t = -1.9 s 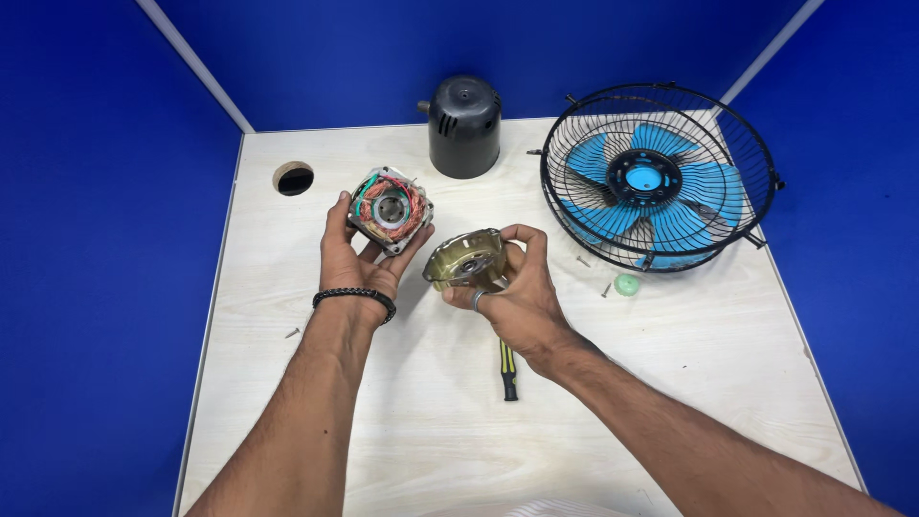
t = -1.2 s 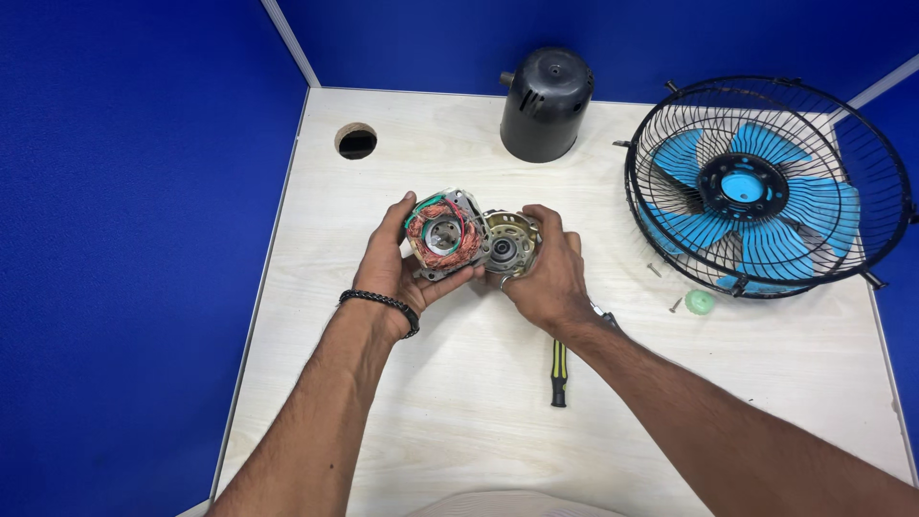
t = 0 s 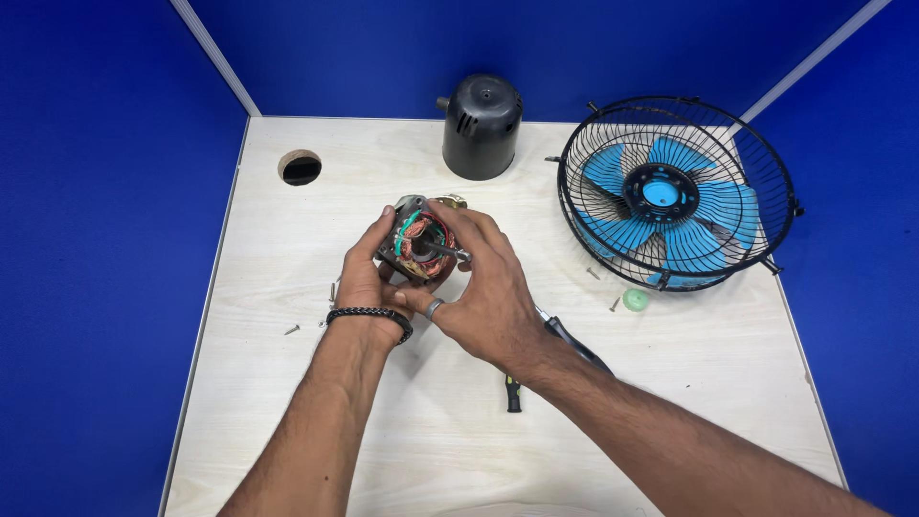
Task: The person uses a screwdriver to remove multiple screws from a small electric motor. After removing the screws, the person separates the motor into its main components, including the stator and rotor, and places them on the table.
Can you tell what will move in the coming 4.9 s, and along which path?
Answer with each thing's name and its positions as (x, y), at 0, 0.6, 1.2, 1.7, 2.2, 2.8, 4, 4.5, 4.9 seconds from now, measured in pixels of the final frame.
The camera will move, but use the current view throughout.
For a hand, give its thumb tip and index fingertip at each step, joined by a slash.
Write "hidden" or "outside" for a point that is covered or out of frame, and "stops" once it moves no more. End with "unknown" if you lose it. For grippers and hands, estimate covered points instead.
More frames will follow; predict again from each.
stator with copper windings: (422, 244) (433, 254) (449, 269) (490, 266) (497, 281) (477, 305) hidden hidden (481, 287)
steel rotor with shaft: (429, 244) (447, 260) (385, 246) (358, 243) (383, 255) (385, 254) (395, 265) (402, 257) (417, 283)
silver motor end cover with bracket: (401, 218) (412, 227) (377, 244) (347, 242) (377, 236) (379, 241) (375, 246) (383, 237) (334, 227)
left hand: (385, 210)/(409, 227) (391, 227)/(413, 240) (350, 220)/(371, 237) (361, 232)/(339, 241) (394, 251)/(373, 225) (400, 254)/(377, 229) (382, 248)/(361, 230) (369, 228)/(362, 217) (304, 209)/(324, 207)
right hand: (396, 301)/(432, 204) (423, 302)/(446, 228) (429, 314)/(462, 236) (462, 302)/(505, 242) (473, 311)/(508, 251) (472, 343)/(480, 278) (415, 297)/(425, 288) (431, 280)/(425, 291) (459, 301)/(443, 324)

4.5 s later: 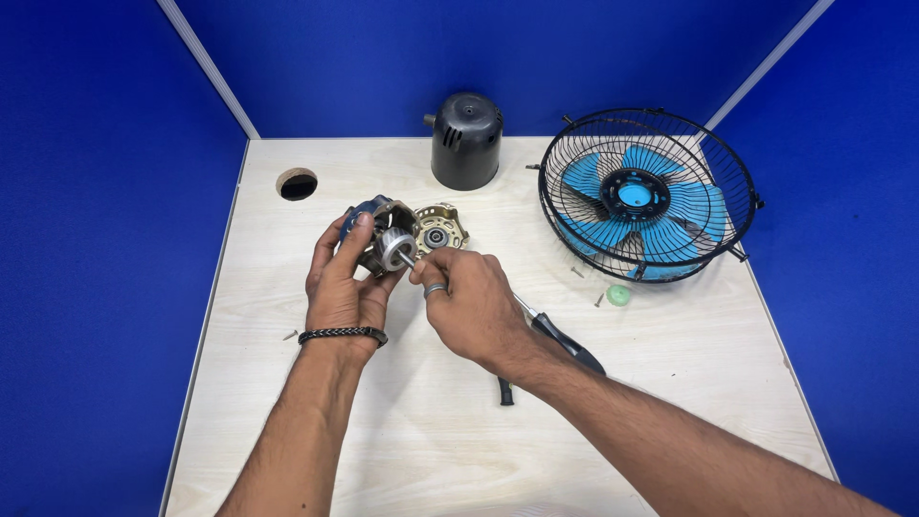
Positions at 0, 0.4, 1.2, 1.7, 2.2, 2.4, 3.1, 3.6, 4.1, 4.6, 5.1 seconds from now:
steel rotor with shaft: (395, 250) (409, 276) (409, 292) (373, 288) (343, 289) (336, 290) (380, 319) (395, 314) stops
silver motor end cover with bracket: (378, 233) (332, 224) (346, 280) (331, 274) (322, 278) (314, 290) (358, 294) (384, 261) (386, 251) (340, 244) (337, 244)
black-handled screwdriver: (554, 333) (554, 333) (554, 333) (554, 333) (554, 333) (554, 333) (554, 333) (546, 318) (549, 304) (455, 300) (449, 296)
left hand: (365, 222)/(358, 216) (305, 206)/(322, 208) (316, 263)/(329, 261) (331, 284)/(316, 267) (348, 306)/(317, 257) (342, 319)/(317, 262) (358, 309)/(331, 256) (393, 283)/(373, 257) (384, 266)/(369, 244) (339, 234)/(320, 233) (345, 240)/(323, 237)
right hand: (422, 267)/(417, 280) (449, 290)/(435, 313) (435, 315)/(430, 322) (406, 310)/(409, 319) (393, 316)/(404, 313) (385, 311)/(401, 306) (432, 323)/(425, 301) (547, 336)/(565, 296) (552, 336)/(571, 320) (474, 315)/(470, 312) (471, 312)/(465, 327)

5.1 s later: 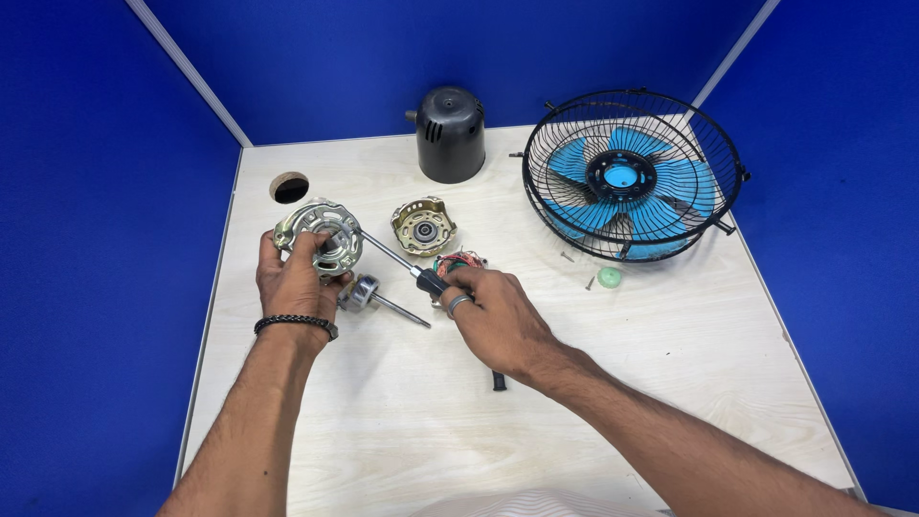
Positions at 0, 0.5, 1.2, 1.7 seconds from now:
left hand: (327, 234)/(307, 232) (332, 241)/(314, 236) (332, 249)/(320, 233) (325, 252)/(330, 255)

